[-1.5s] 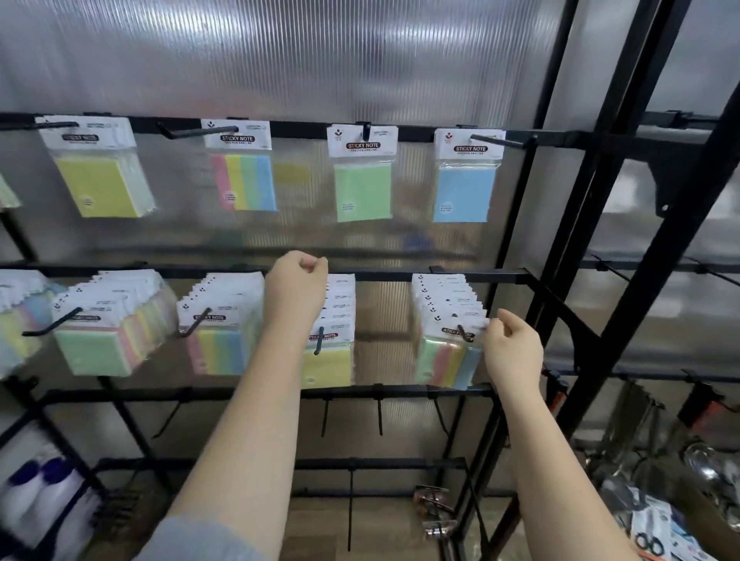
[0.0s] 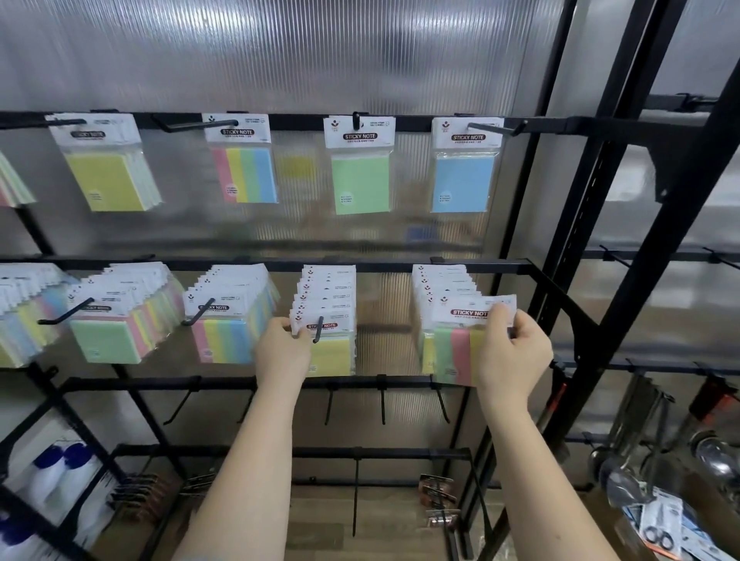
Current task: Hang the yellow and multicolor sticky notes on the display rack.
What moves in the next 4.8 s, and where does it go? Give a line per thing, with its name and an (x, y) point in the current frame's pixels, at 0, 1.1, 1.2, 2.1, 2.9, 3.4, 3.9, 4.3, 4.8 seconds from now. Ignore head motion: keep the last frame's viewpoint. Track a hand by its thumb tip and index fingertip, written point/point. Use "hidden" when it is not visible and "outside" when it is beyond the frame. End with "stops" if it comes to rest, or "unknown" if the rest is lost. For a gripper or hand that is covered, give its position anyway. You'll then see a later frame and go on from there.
green-pink-yellow-blue striped sticky note pack: (469, 341) (467, 343) (457, 343) (234, 313) (164, 177) (173, 174) (235, 167) (242, 162) (238, 160)
yellow sticky note pack: (325, 344) (301, 380) (285, 381) (76, 338) (98, 322) (103, 317) (89, 305) (89, 291) (76, 271)
left hand: (299, 325)/(293, 323) (272, 342)/(284, 350) (254, 342)/(263, 349) (48, 289)/(50, 298) (71, 274)/(88, 282) (75, 268)/(91, 274) (59, 260)/(78, 270) (57, 249)/(76, 259) (53, 228)/(70, 235)
right hand: (503, 309)/(504, 345) (498, 302)/(514, 338) (487, 300)/(505, 336) (243, 265)/(249, 315) (162, 116)/(121, 159) (166, 115)/(150, 154) (223, 115)/(228, 142) (241, 122)/(246, 138) (245, 180)/(244, 165)

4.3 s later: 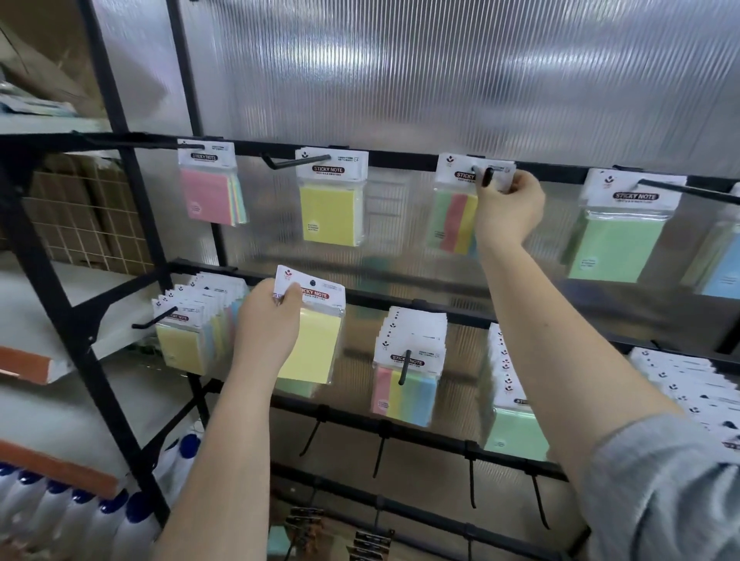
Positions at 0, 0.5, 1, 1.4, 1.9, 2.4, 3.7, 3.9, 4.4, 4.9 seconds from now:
yellow sticky note pack: (310, 327) (309, 308) (283, 268) (274, 216) (264, 195) (265, 212) (331, 199) stops
pink-yellow-green-blue striped sticky note pack: (405, 384) (405, 384) (405, 384) (405, 384) (405, 384) (405, 384) (400, 404) (409, 415) (383, 345) (409, 239)
left hand: (291, 281)/(301, 292) (294, 260)/(309, 270) (265, 222)/(267, 243) (253, 161)/(242, 189) (243, 131)/(231, 155) (247, 153)/(234, 177) (320, 159)/(314, 169) (319, 161)/(302, 173) (290, 249)/(300, 251) (292, 310)/(302, 315)
right hand: (484, 168)/(494, 186) (482, 231)/(486, 215) (443, 347)/(440, 339) (439, 353)/(443, 351) (436, 358)/(437, 356) (437, 366)/(445, 358) (432, 353)/(426, 374) (431, 351)/(435, 379) (440, 286)/(426, 312) (504, 158)/(484, 196)

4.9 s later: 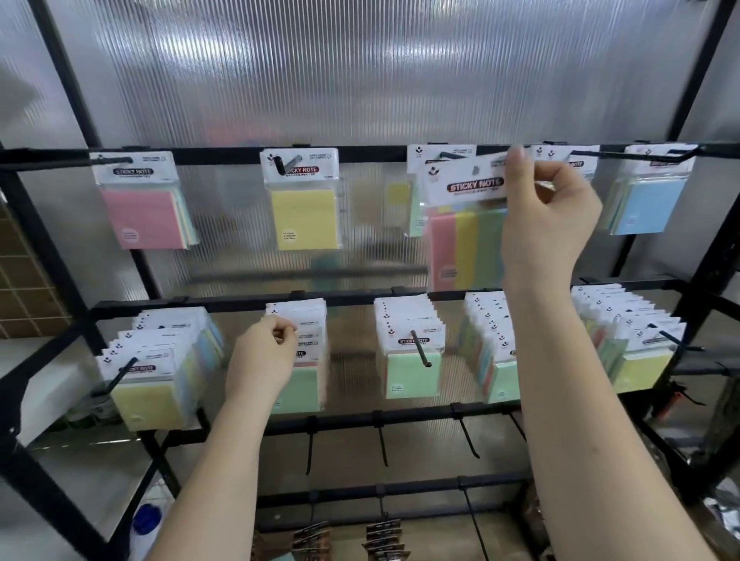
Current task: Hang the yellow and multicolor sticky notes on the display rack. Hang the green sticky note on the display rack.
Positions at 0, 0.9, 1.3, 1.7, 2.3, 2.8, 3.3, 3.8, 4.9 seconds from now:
pink-yellow-green-blue striped sticky note pack: (474, 224) (497, 212) (496, 213) (482, 218) (437, 194) (447, 195) stops
green sticky note pack: (296, 379) (296, 379) (294, 378) (295, 379) (283, 388) (259, 399) (283, 358) (280, 351) (424, 324)
green sticky note pack: (412, 364) (412, 364) (412, 364) (412, 364) (412, 364) (412, 364) (412, 364) (390, 371) (645, 265)
left hand: (284, 326)/(296, 328) (265, 333)/(268, 323) (272, 346)/(260, 338) (268, 348)/(257, 347) (274, 348)/(273, 354) (264, 347)/(262, 347) (278, 308)/(279, 314) (282, 303)/(281, 310) (383, 273)/(386, 282)
right hand: (520, 141)/(511, 177) (538, 134)/(528, 158) (529, 134)/(523, 160) (517, 139)/(511, 167) (477, 146)/(470, 154) (478, 202)/(481, 199) (456, 351)/(443, 357) (429, 347)/(432, 360) (645, 226)/(613, 272)

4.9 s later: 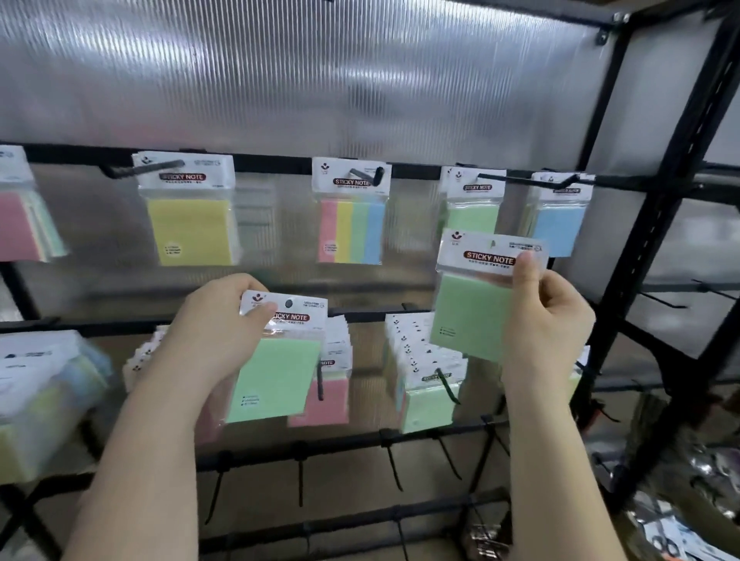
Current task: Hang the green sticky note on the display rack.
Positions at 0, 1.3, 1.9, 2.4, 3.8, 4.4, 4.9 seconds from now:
green sticky note pack: (277, 359) (387, 340) (407, 324) (420, 316) (497, 223) (476, 215) (478, 215)
green sticky note pack: (483, 297) (550, 236) (481, 217) (478, 215) hidden hidden hidden
left hand: (270, 295)/(271, 305) (371, 273)/(379, 287) (394, 261)/(403, 272) (411, 255)/(419, 267) (506, 171)/(493, 186) (465, 192)/(451, 176) (468, 249)/(462, 236)
right hand: (529, 251)/(503, 298) (567, 184)/(605, 225) (491, 176)/(492, 206) (519, 226)/(506, 221) (567, 324)/(564, 324) (561, 321)/(555, 322) (581, 330)/(565, 325)

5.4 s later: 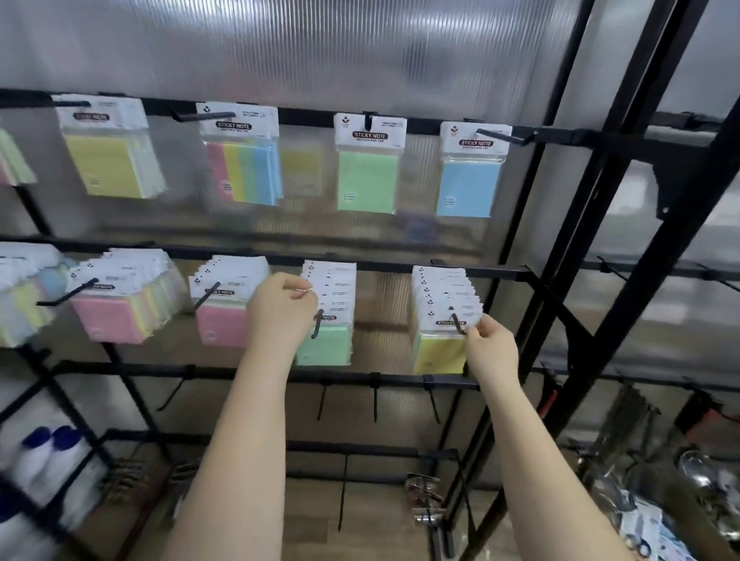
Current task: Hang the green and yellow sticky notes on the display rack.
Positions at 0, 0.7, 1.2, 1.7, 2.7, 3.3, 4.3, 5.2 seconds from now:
green sticky note pack: (326, 337) (326, 337) (325, 338) (313, 357) (350, 184) (360, 172) stops
yellow sticky note pack: (443, 344) (448, 358) (465, 358) (463, 350) (453, 340) (458, 335) (466, 304) (131, 305)
left hand: (305, 292)/(310, 284) (275, 317)/(286, 313) (299, 318)/(291, 315) (290, 321)/(294, 342) (336, 125)/(332, 142) (341, 109)/(335, 139) (336, 135)/(327, 147) (8, 277)/(9, 290)
right hand: (474, 326)/(459, 329) (476, 338)/(472, 362) (508, 330)/(498, 361) (508, 316)/(492, 349) (497, 305)/(484, 339) (502, 300)/(486, 334) (504, 264)/(491, 302) (146, 250)/(110, 297)

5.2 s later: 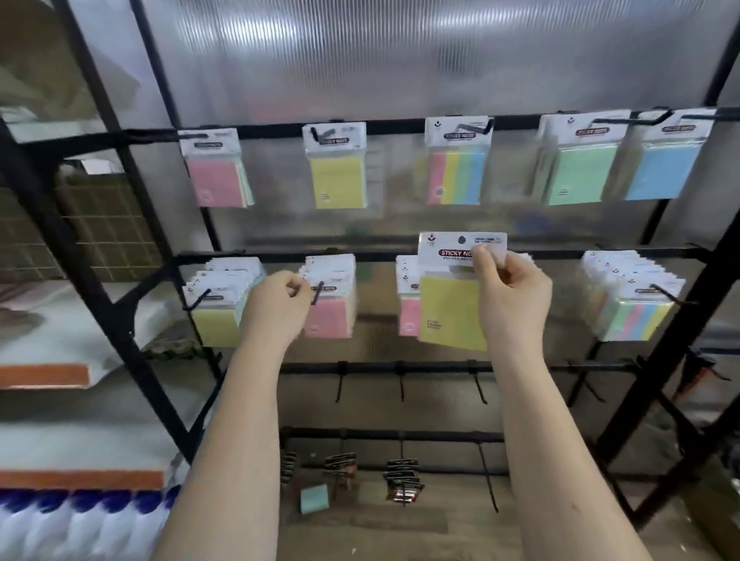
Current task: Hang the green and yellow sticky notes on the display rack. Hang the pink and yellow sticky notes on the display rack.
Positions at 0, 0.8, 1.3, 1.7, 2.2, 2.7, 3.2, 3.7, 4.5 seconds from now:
yellow sticky note pack: (458, 291) (324, 177) (325, 185) (335, 177) (337, 169) stops
yellow sticky note pack: (216, 318) (216, 318) (216, 318) (216, 318) (216, 318) (216, 318) (216, 318) (218, 321) (186, 342)
pink sticky note pack: (326, 310) (326, 310) (326, 310) (326, 310) (326, 310) (326, 310) (326, 310) (325, 312) (309, 327)
left hand: (303, 280)/(309, 290) (236, 284)/(241, 290) (232, 276)/(239, 284) (235, 261)/(244, 268) (236, 249)/(242, 258) (198, 282)/(204, 287) (188, 288)/(199, 291) (185, 294)/(187, 299) (169, 292)/(171, 316)
right hand: (479, 243)/(480, 281) (325, 125)/(325, 148) (329, 142)/(332, 157) (338, 133)/(337, 153) (344, 132)/(357, 126) (338, 210)/(350, 196) (352, 290)/(346, 275) (342, 290)/(352, 287) (327, 282)/(317, 304)

